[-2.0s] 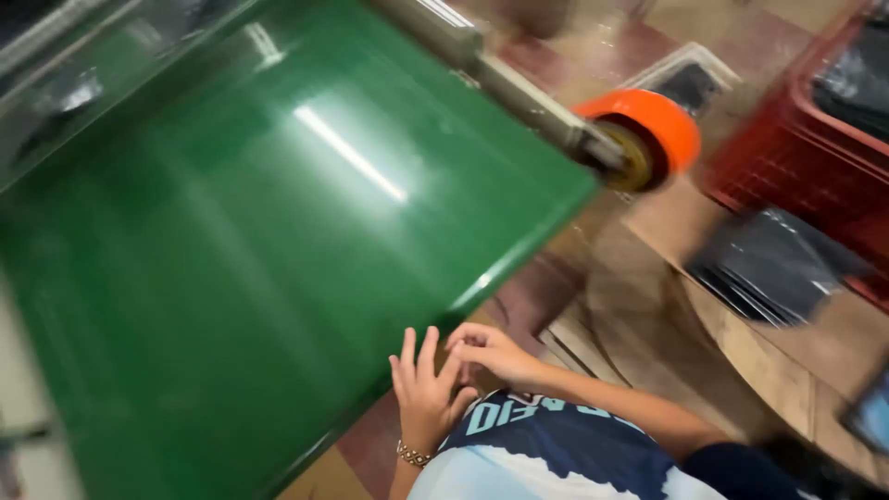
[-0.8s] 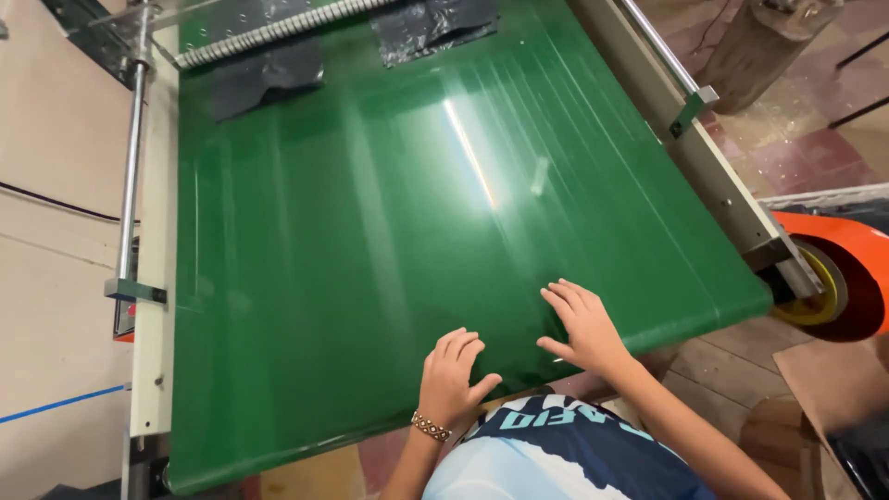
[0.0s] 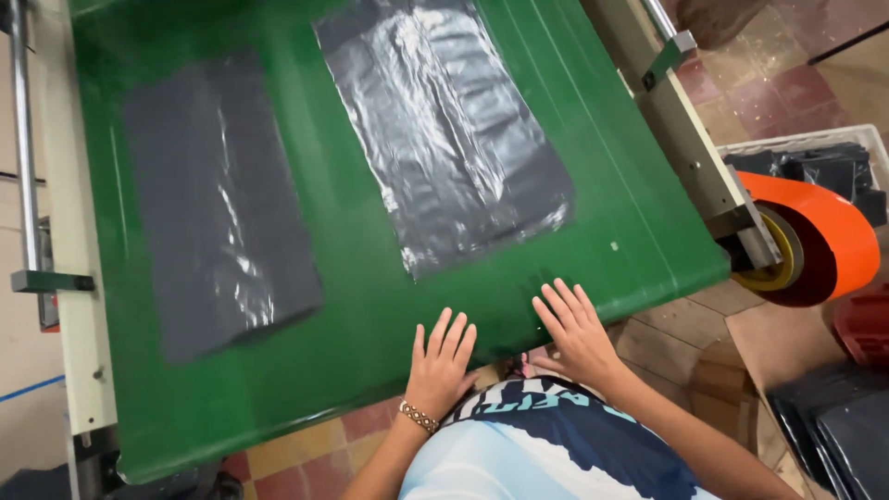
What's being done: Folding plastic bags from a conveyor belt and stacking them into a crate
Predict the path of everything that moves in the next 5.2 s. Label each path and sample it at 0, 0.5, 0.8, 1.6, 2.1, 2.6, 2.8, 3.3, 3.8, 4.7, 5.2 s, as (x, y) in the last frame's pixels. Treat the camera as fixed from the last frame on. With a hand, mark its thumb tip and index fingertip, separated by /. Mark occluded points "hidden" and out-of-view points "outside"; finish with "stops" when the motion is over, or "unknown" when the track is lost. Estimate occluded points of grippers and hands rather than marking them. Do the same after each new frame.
black plastic bag: (442, 128) (463, 197) (468, 200) (466, 199) (478, 197) (476, 198) (473, 190) (468, 185) (462, 210) (458, 171) (454, 144)
left hand: (477, 372)/(473, 329) (489, 364)/(478, 325) (469, 347)/(471, 331) (436, 270)/(435, 281) (430, 101)/(413, 89) (421, 84)/(419, 76) (421, 64)/(413, 60) (485, 242)/(469, 204) (520, 241)/(500, 192) (409, 283)/(414, 268) (377, 90)/(374, 84)
right hand: (525, 360)/(534, 301) (557, 344)/(562, 282) (573, 341)/(562, 287) (599, 303)/(578, 297) (582, 337)/(577, 320) (581, 312)/(572, 298) (575, 281)/(565, 276) (567, 280)/(609, 265) (556, 279)/(590, 269) (559, 209)/(554, 205) (487, 48)/(505, 54)

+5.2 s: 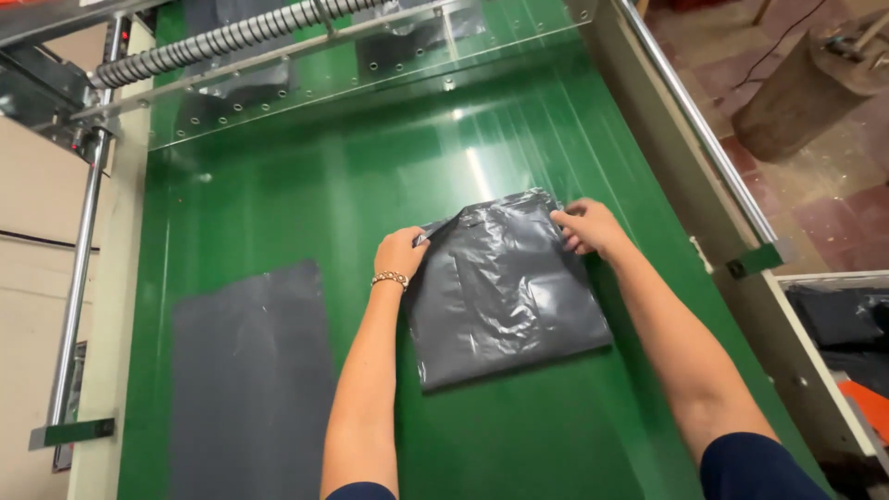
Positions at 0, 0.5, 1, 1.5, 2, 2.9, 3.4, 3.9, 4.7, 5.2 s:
black plastic bag: (503, 289) (497, 284) (500, 331) (495, 321) (504, 330) (545, 370) (552, 409) outside hidden hidden
black plastic bag: (253, 389) (253, 389) (253, 389) (253, 389) (253, 389) (253, 389) (253, 389) (253, 389) (253, 389) (299, 403)
left hand: (428, 243)/(426, 235) (480, 282)/(494, 279) (416, 321)/(416, 314) (483, 343)/(457, 302) (476, 400)/(471, 388) (506, 344)/(485, 349) (527, 390)/(518, 381) outside outside outside
right hand: (549, 214)/(566, 212) (528, 221)/(537, 212) (594, 345)/(574, 335) (493, 334)/(501, 286) (484, 403)/(468, 368) (591, 390)/(581, 380) (557, 384)/(555, 337) outside outside outside

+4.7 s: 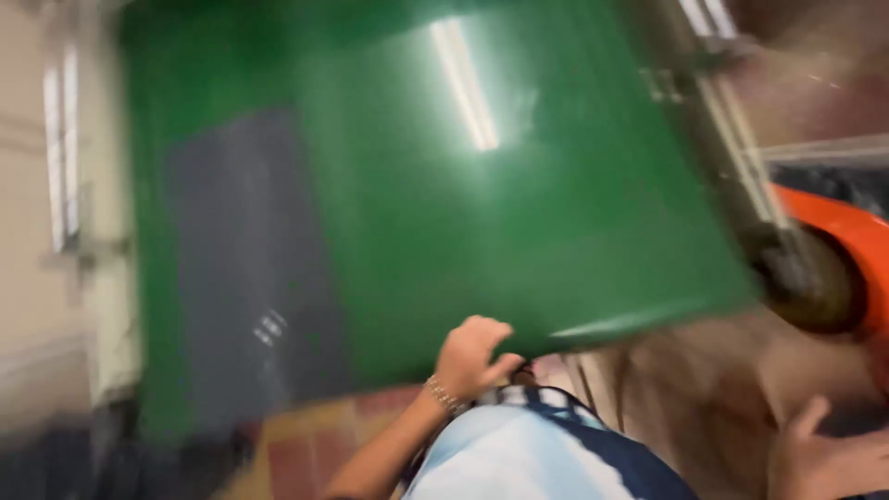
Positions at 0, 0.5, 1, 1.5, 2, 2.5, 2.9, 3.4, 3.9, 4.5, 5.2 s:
black plastic bag: (257, 271) (307, 250) (304, 234) (340, 212) (325, 215) (309, 241) (308, 241) (310, 238) (341, 265) (349, 304) outside
left hand: (518, 357)/(509, 335) (250, 427)/(233, 398) (167, 330)/(168, 321) (192, 163)/(193, 163) (209, 191)/(246, 188) (205, 236)/(177, 222) (245, 258)/(225, 222) (233, 295)/(225, 296) (266, 259)/(266, 270) (292, 318)/(288, 316) (769, 498)/(765, 491)
right hand: (810, 404)/(878, 422) (341, 419)/(292, 388) (301, 318)/(293, 306) (290, 137)/(295, 115) (277, 154)/(274, 142) (293, 246)/(291, 237) (253, 244)/(254, 199) (255, 299)/(229, 270) (320, 280)/(319, 275) (304, 336)/(327, 286) outside

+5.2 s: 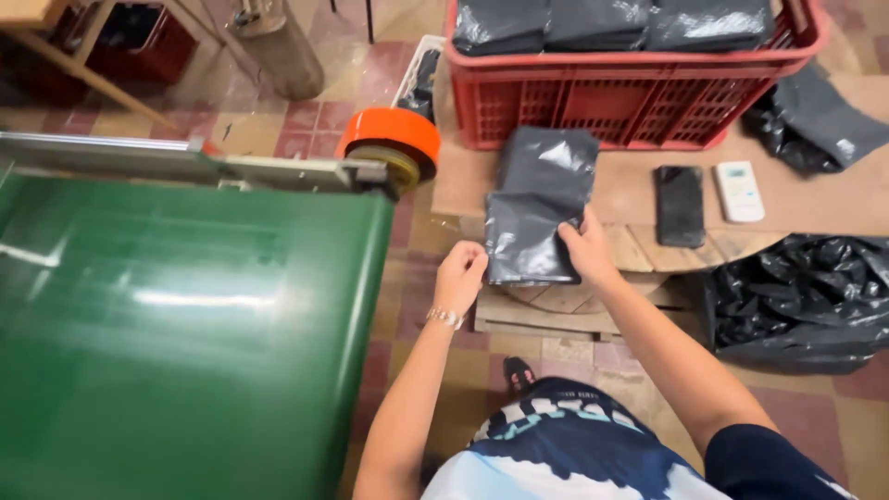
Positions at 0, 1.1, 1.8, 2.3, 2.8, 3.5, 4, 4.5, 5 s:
black plastic bag: (533, 237) (540, 170) (528, 190) (528, 190) (528, 190) hidden hidden hidden hidden
black plastic bag: hidden hidden outside outside outside (49, 342) (23, 347) (16, 366) (70, 360)
left hand: (483, 255)/(482, 255) (488, 186)/(477, 180) outside (325, 499)/(280, 482) (291, 446)/(289, 443) (77, 405)/(65, 416) (83, 390)/(122, 357) (123, 415)/(91, 430) (168, 397)/(114, 403)
right hand: (557, 225)/(561, 204) (576, 139)/(584, 122) (339, 480)/(288, 463) (347, 416)/(291, 400) (327, 333)/(315, 326) (129, 297)/(108, 282) (119, 300)/(103, 293) (173, 319)/(160, 314) (151, 332)/(125, 306)

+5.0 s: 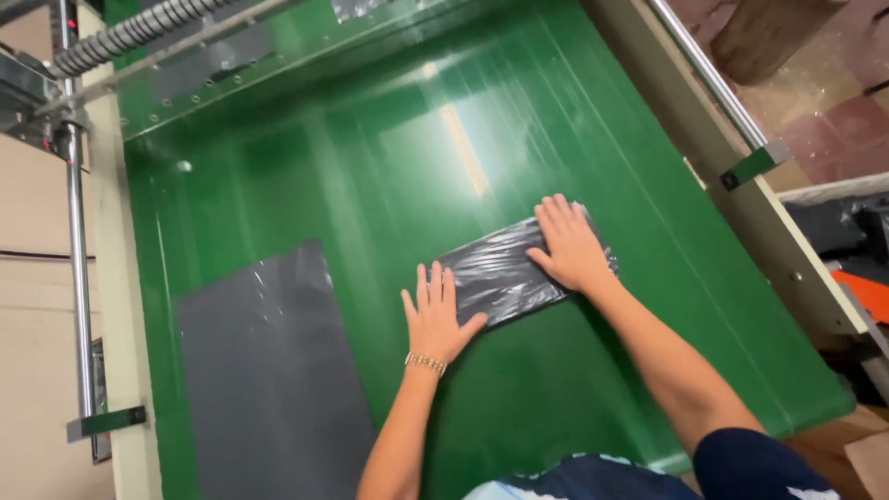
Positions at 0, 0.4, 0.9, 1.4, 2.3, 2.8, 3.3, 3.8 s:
black plastic bag: (511, 271) (519, 287) (557, 297) (552, 288) stops
black plastic bag: (274, 382) (274, 382) (274, 382) (274, 382) (323, 390) (331, 388) (318, 358) (345, 322)
left hand: (486, 325)/(451, 279) (507, 358)/(502, 358) (524, 284)/(507, 292) (479, 475)/(435, 428) outside outside/(237, 480) (212, 458)/(248, 465) (218, 347)/(217, 351)
right hand: (525, 256)/(533, 215) (504, 363)/(482, 325) (582, 304)/(560, 305) (518, 435)/(508, 409) outside outside (306, 497)/(298, 487) (281, 271)/(286, 258)

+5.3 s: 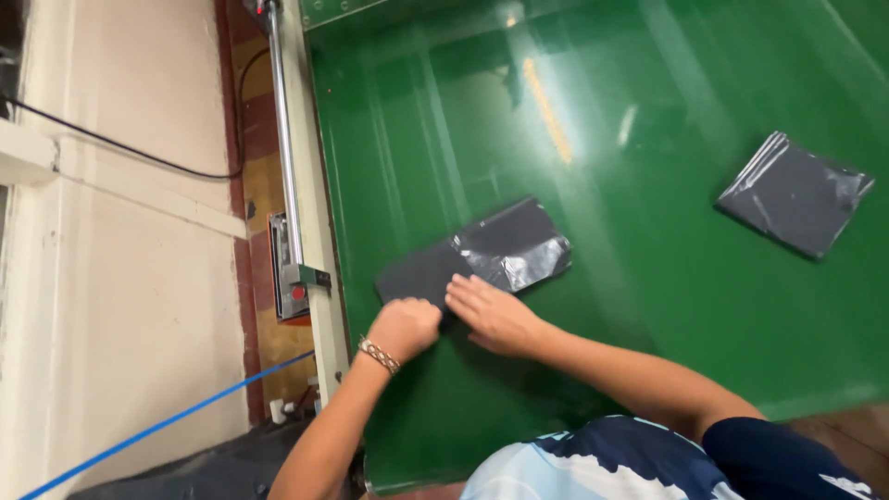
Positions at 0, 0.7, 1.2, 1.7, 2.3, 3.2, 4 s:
black plastic bag: (795, 194) (795, 194) (795, 194) (801, 189) outside outside outside
black plastic bag: (475, 260) (507, 277) (709, 274) (801, 183) outside outside outside
left hand: (435, 321)/(429, 324) (483, 272)/(459, 272) (684, 259)/(663, 253) (787, 158)/(752, 152) outside outside outside
right hand: (477, 334)/(449, 298) (527, 283)/(518, 285) (721, 278)/(755, 238) (837, 186)/(873, 158) outside outside outside

